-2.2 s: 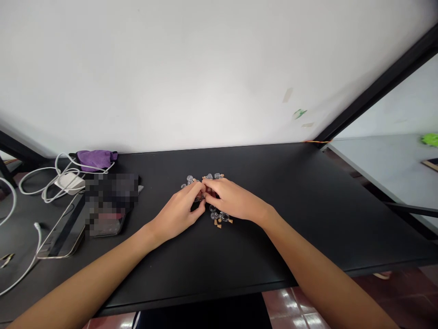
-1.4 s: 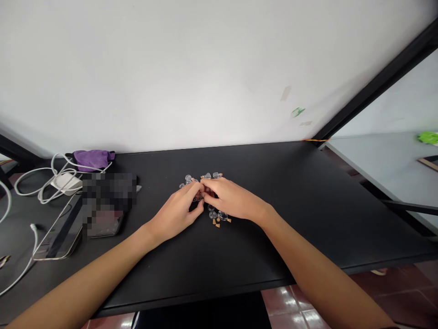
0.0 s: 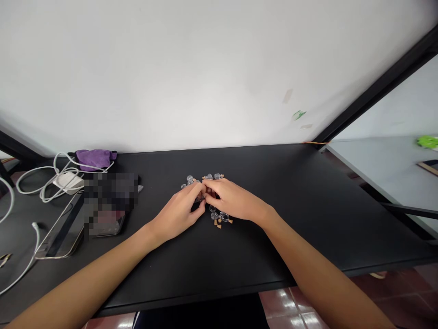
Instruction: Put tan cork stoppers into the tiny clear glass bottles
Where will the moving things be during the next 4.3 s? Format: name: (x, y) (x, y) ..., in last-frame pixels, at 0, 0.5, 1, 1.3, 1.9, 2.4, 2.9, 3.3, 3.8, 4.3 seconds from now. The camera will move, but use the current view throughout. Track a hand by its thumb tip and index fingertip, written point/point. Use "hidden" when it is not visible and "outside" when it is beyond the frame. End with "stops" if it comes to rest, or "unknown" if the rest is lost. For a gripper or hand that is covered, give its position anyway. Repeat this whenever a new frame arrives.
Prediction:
left hand: (203, 201)/(204, 201) (203, 201)/(205, 202) (203, 201)/(204, 203) (204, 202)/(206, 204) (206, 205)/(208, 206) (206, 204)/(207, 206) (205, 204)/(207, 204) (200, 197)/(202, 195) (202, 195)/(207, 186) (203, 197)/(208, 186)
right hand: (207, 195)/(213, 199) (208, 195)/(213, 200) (209, 196)/(215, 200) (210, 197)/(214, 202) (210, 199)/(212, 204) (210, 199)/(213, 205) (210, 198)/(216, 202) (202, 191)/(208, 195) (205, 185)/(206, 189) (207, 186)/(207, 189)

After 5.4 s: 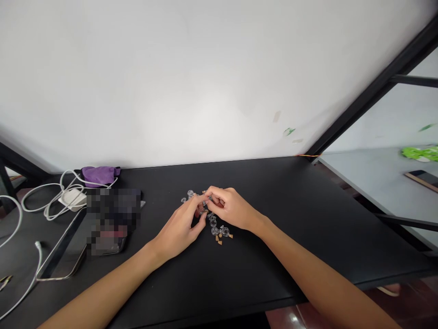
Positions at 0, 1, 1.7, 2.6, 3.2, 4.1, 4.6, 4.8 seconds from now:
tiny clear glass bottle: (203, 206) (203, 212) (204, 218) (204, 220) (205, 220) hidden hidden hidden
left hand: (204, 215)/(210, 200) (206, 218)/(212, 211) (208, 221)/(208, 223) (209, 223)/(207, 226) (209, 223)/(206, 226) (210, 223)/(208, 228) stops
right hand: (208, 201)/(209, 204) (209, 206)/(213, 210) (212, 211)/(215, 216) (212, 212)/(215, 217) (212, 212)/(215, 218) (210, 216)/(210, 216) stops

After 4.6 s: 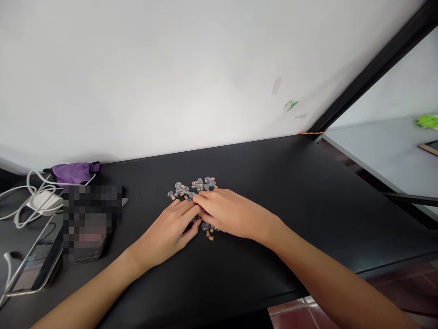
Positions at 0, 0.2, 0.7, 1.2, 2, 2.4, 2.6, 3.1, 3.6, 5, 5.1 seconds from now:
left hand: (199, 219)/(198, 224) (199, 220)/(198, 225) (198, 221)/(199, 225) (198, 220)/(198, 224) (196, 218)/(203, 219) (197, 218)/(206, 214) (195, 216)/(206, 205) (187, 204)/(196, 192) (184, 199)/(192, 189) (203, 221)/(206, 218) (203, 221)/(205, 217)
right hand: (199, 213)/(200, 212) (200, 212)/(200, 210) (201, 215)/(201, 213) (200, 212)/(201, 211) (202, 213)/(206, 211) (202, 212)/(208, 211) (202, 209)/(205, 208) (198, 194)/(195, 193) (207, 176)/(203, 181) (223, 237)/(229, 233) (228, 236)/(234, 234)

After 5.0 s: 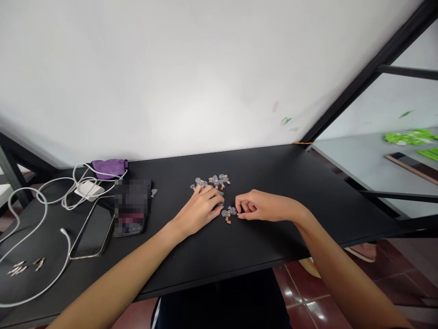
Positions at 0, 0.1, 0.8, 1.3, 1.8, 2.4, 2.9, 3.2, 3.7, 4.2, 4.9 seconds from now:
tiny clear glass bottle: hidden hidden (217, 198) (210, 190) (214, 189) (219, 191) (219, 190) (220, 192) (222, 195) (226, 198) (232, 211)
tan cork stopper: (238, 213) (239, 213) (224, 187) (220, 184) (218, 188) hidden hidden hidden hidden hidden hidden
left hand: (222, 206)/(224, 204) (222, 206)/(223, 203) (218, 202)/(221, 202) (211, 191)/(214, 189) (213, 192)/(217, 190) (214, 191)/(217, 188) (215, 190)/(217, 187) (215, 192)/(217, 189) (217, 194)/(222, 193) (221, 196)/(224, 192) (216, 209)/(213, 198)
right hand: (239, 216)/(243, 215) (243, 216)/(247, 215) (225, 191)/(229, 187) (220, 187)/(225, 184) (222, 191)/(225, 189) (223, 189)/(226, 190) (223, 189)/(224, 189) (223, 191)/(225, 190) (229, 199)/(224, 197) (230, 197)/(224, 199) (235, 210)/(229, 209)

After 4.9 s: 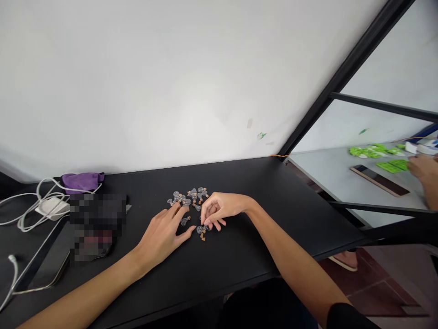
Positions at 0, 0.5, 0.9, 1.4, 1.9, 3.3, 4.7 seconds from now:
tiny clear glass bottle: (205, 227) (206, 223) (201, 214) hidden hidden hidden hidden
tan cork stopper: hidden hidden hidden hidden (201, 238) (194, 217) (192, 219)
right hand: (206, 226)/(203, 225) (204, 225)/(203, 225) (204, 219)/(200, 215) (207, 231)/(207, 227) (205, 240)/(202, 239) (194, 220)/(199, 214) (191, 227)/(197, 218)

